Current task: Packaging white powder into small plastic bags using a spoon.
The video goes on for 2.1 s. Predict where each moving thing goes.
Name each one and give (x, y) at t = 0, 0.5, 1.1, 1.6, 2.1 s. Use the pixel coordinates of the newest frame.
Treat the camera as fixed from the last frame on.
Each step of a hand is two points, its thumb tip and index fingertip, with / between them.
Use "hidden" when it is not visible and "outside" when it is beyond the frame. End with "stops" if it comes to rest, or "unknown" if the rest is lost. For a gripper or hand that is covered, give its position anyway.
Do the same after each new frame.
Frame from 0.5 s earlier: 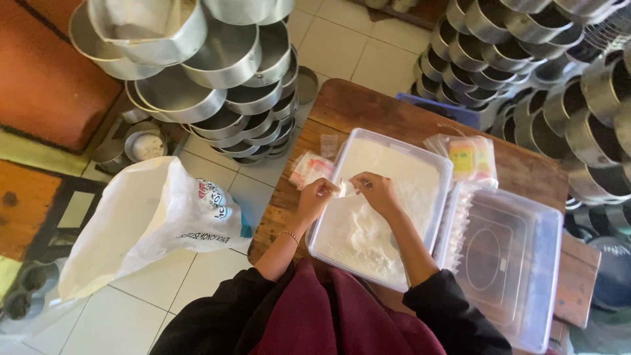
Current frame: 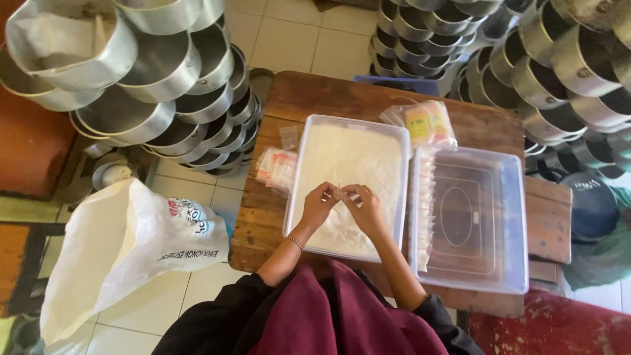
small clear plastic bag of white powder: (340, 195) (359, 208) (362, 213) (362, 217) (361, 218)
left hand: (342, 195)/(338, 195) (360, 210)/(358, 208) (361, 211)/(359, 210) (358, 213)/(359, 213) (363, 216)/(357, 209)
right hand: (341, 197)/(340, 191) (364, 208)/(362, 204) (367, 214)/(367, 212) (368, 212)/(368, 214) (366, 217)/(370, 218)

